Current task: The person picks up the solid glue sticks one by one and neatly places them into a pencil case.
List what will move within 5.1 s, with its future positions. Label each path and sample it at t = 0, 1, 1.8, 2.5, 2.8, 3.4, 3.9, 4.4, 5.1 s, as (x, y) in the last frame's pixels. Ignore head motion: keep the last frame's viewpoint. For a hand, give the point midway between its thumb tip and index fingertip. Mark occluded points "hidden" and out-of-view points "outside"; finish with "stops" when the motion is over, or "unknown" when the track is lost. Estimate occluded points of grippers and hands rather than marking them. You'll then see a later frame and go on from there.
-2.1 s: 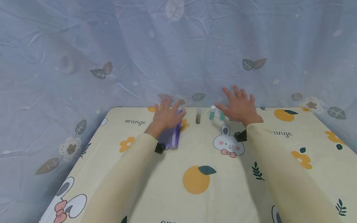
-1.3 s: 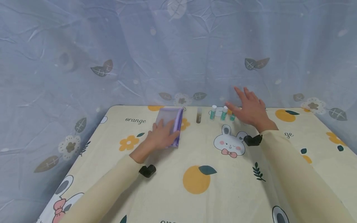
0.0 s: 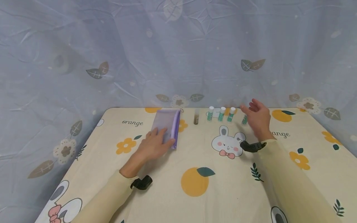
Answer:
green glue stick with white cap: (245, 119) (246, 118) (247, 117) (247, 117) (246, 114) (244, 102) (238, 99) (231, 97) (219, 95)
right hand: (247, 102) (245, 115) (246, 115) (246, 115) (245, 112) (243, 101) (237, 98) (229, 95) (217, 94)

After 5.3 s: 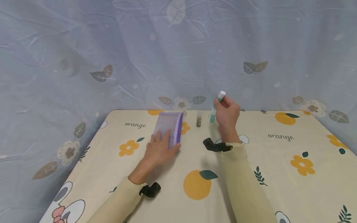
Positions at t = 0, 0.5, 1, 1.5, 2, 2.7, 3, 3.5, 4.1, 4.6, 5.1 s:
green glue stick with white cap: (219, 99) (219, 99) (217, 99) (208, 100) (196, 103) (191, 102) (190, 105) (188, 112) (186, 118) (185, 121) (184, 122)
right hand: (217, 98) (216, 98) (214, 98) (206, 100) (194, 103) (189, 102) (188, 104) (186, 111) (185, 117) (185, 120) (184, 121)

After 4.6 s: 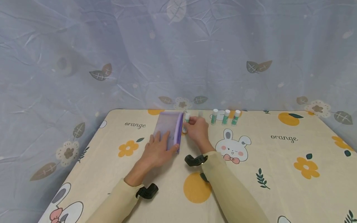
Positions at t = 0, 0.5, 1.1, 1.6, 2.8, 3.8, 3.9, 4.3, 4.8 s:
green glue stick with white cap: (186, 121) (185, 122) (182, 123) (182, 124) (167, 121) stops
right hand: (185, 121) (184, 121) (180, 123) (179, 124) (181, 123) (181, 118) (181, 117) (179, 111) (182, 104)

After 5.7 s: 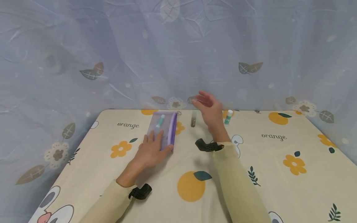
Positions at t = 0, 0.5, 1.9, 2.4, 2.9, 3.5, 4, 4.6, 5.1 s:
right hand: (195, 96) (209, 96) (233, 94) (231, 102) (229, 108) (228, 111) (228, 113) stops

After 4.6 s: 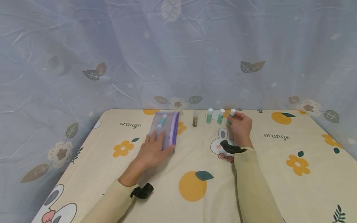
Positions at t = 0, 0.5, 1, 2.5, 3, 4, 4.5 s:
green glue stick with white cap: (230, 117) (231, 117) (231, 116) (236, 108) (237, 106) (237, 104) (237, 103)
right hand: (230, 114) (230, 114) (231, 114) (236, 105) (236, 103) (237, 101) (236, 100)

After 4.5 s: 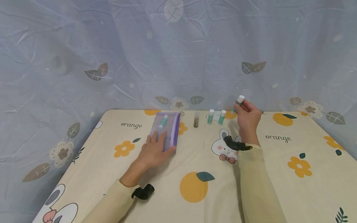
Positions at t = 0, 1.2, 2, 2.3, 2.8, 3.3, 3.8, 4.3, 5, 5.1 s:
green glue stick with white cap: (238, 103) (227, 101) (216, 101) (213, 101) (207, 102) (202, 102) (197, 102) (193, 103) (190, 104) (190, 104)
right hand: (237, 101) (226, 99) (215, 100) (213, 99) (206, 100) (201, 100) (196, 101) (193, 102) (190, 102) (189, 102)

